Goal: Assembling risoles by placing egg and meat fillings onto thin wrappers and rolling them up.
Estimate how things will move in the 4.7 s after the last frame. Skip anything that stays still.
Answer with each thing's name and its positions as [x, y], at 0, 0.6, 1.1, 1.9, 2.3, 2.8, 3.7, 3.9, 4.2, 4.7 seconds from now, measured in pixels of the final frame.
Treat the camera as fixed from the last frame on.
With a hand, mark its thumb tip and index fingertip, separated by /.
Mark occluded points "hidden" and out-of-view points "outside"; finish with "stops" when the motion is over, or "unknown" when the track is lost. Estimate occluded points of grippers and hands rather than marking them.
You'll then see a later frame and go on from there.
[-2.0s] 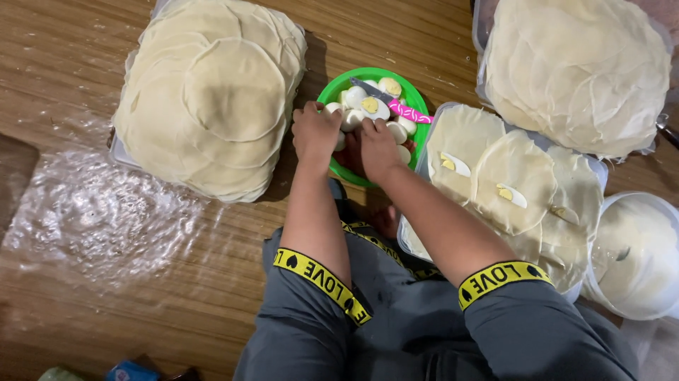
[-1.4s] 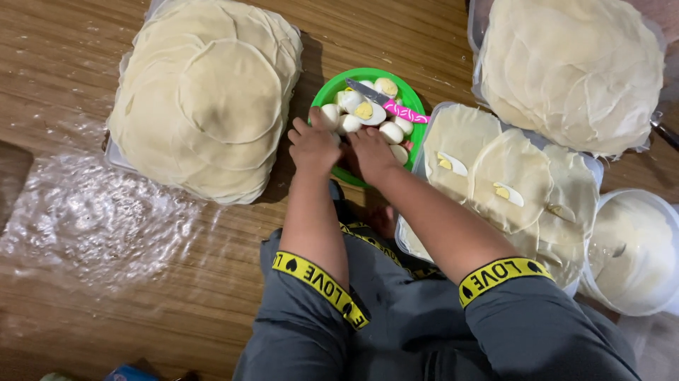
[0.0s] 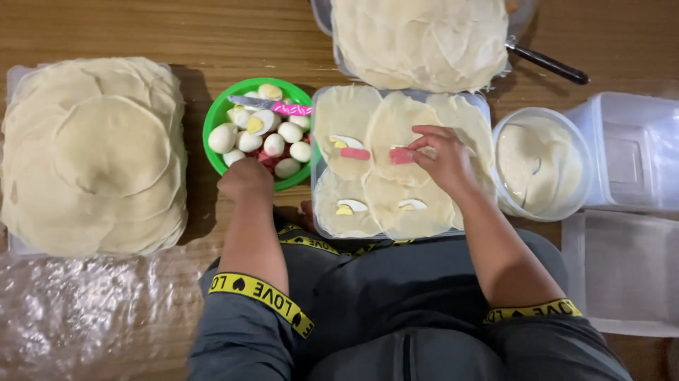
pink sausage strip: [401, 153] [401, 150] [401, 148] [401, 148] [401, 148] [401, 148] [401, 148] [396, 150] [404, 156] [416, 155]
pink sausage strip: hidden hidden hidden [345, 185] [353, 220] [353, 218] [352, 211] [354, 216] stops
pink sausage strip: hidden hidden hidden [338, 175] [349, 209] [344, 203] hidden hidden hidden hidden
left hand: [255, 171]/[252, 175] [236, 160]/[239, 165] [233, 158]/[234, 164] [324, 186]/[323, 185] [341, 222]/[333, 217] [340, 209]/[331, 211] [258, 171]/[255, 171] [254, 169]/[251, 172] [254, 167]/[249, 174] [273, 150]/[270, 147]
right hand: [409, 156]/[411, 148] [323, 148]/[321, 142] [256, 146]/[260, 142] [422, 213]/[421, 207] [450, 182]/[453, 170] [413, 170]/[415, 164] [364, 212]/[367, 210] [392, 155]/[396, 152] [402, 159]/[405, 154] [352, 137]/[345, 119]

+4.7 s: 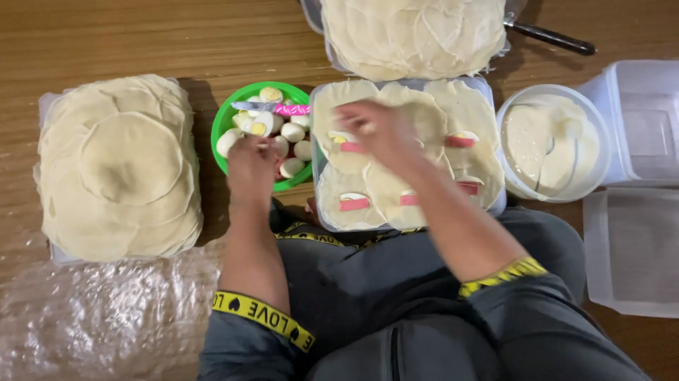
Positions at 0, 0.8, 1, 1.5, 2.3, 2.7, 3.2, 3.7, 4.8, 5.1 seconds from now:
metal spoon: [547, 155] [547, 155] [547, 155] [547, 155] [547, 155] [554, 159] [571, 154] [570, 147] [580, 144] [549, 178]
left hand: [273, 148]/[271, 146] [344, 145]/[338, 144] [339, 146]/[336, 139] [336, 146]/[335, 136] [332, 144]/[330, 133] [332, 146]/[331, 134] [332, 145]/[329, 134] [328, 145]/[325, 135] [330, 148]/[329, 132] [329, 152]/[324, 140]
right hand: [346, 128]/[338, 111] [541, 188]/[553, 184] [536, 189]/[546, 186] [533, 189]/[556, 184] [577, 195]/[593, 183] [541, 188]/[563, 184] [586, 174]/[586, 183] [582, 168]/[594, 170] [591, 169]/[591, 166] [558, 186]/[551, 187]

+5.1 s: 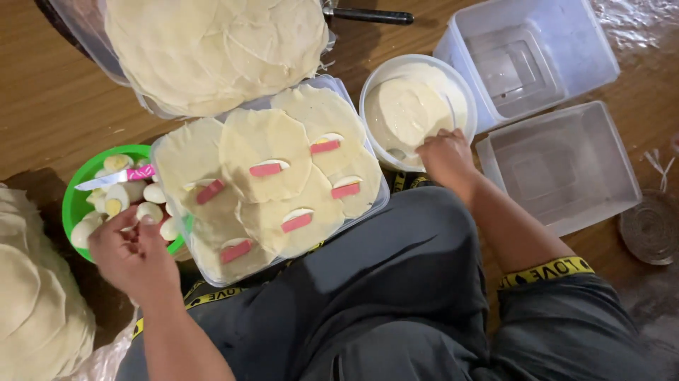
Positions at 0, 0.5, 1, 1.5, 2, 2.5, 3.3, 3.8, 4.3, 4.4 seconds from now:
metal spoon: [408, 155] [378, 150] [270, 170] [407, 138] [396, 146] [357, 125] [405, 151] [387, 148] [404, 159] [404, 156]
left hand: [149, 221]/[135, 211] [160, 208]/[147, 199] [158, 210]/[146, 203] [173, 202]/[161, 196] stops
right hand: [427, 155]/[423, 157] [412, 159]/[408, 156] [330, 165]/[325, 161] [422, 141]/[424, 147] [421, 156]/[419, 155] [398, 137]/[395, 134] [434, 162]/[433, 159] [426, 157]/[427, 156] [434, 163]/[434, 161] [433, 165]/[433, 162]

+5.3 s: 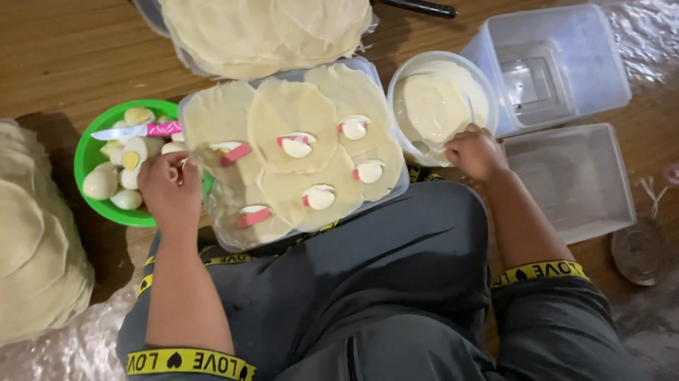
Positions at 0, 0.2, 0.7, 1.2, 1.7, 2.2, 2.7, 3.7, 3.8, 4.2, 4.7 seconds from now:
metal spoon: [433, 149] [434, 153] [341, 146] [289, 108] [438, 149] [434, 150] [232, 221] [445, 151] [434, 152] [377, 138] [378, 126]
right hand: [449, 149]/[454, 155] [455, 158]/[457, 156] [383, 156]/[381, 151] [346, 117]/[343, 113] [456, 152]/[464, 155] [458, 163]/[458, 159] [303, 205]/[302, 213] [464, 154]/[466, 152] [456, 153]/[457, 154] [410, 143]/[409, 142] [411, 139]/[413, 136]

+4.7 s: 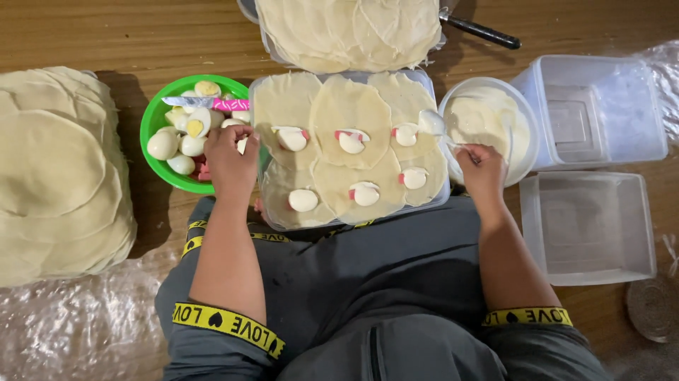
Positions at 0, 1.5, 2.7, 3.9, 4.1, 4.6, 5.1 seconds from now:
metal spoon: [440, 132] [486, 142] [491, 174] stops
left hand: [258, 138]/[251, 134] [306, 158]/[301, 149] [324, 140]/[318, 137] [329, 142]/[331, 146] [342, 159]/[343, 151] [349, 147]/[341, 122] [346, 155]/[342, 142]
right hand: [459, 153]/[461, 150] [503, 159]/[505, 161] [345, 161]/[344, 154] [389, 149]/[388, 143] [387, 147]/[387, 144] [365, 144]/[365, 144] [358, 150]/[360, 140]

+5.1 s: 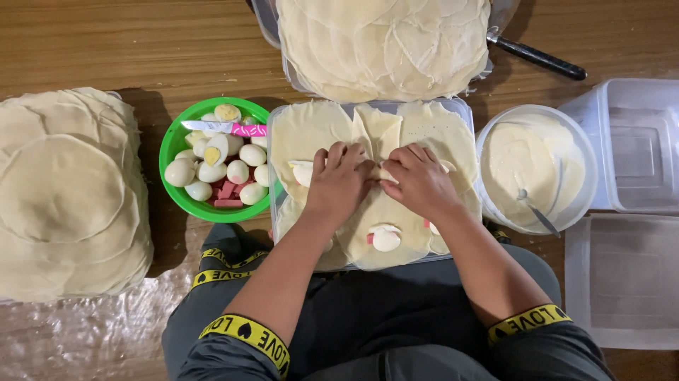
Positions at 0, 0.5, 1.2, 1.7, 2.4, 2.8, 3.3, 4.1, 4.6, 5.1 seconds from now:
thin round risole wrapper: [378, 150] [377, 151] [377, 153] [380, 146] [376, 128] [380, 128] [382, 153] [397, 124] [461, 225] [654, 346]
left hand: [372, 183]/[369, 169] [387, 205]/[383, 166] [362, 190]/[362, 163] [366, 148]/[359, 134] [364, 136]/[365, 131] [362, 135]/[359, 127] [368, 169]/[359, 156] [372, 141]/[369, 123] [377, 184]/[444, 174] [499, 279]/[569, 285]
right hand: [385, 179]/[388, 168] [394, 139]/[390, 127] [391, 164]/[392, 156] [395, 154]/[397, 150] [390, 145]/[388, 131] [395, 146]/[393, 126] [397, 167]/[399, 151] [401, 132]/[404, 111] [438, 296]/[456, 205] [621, 351]/[587, 306]

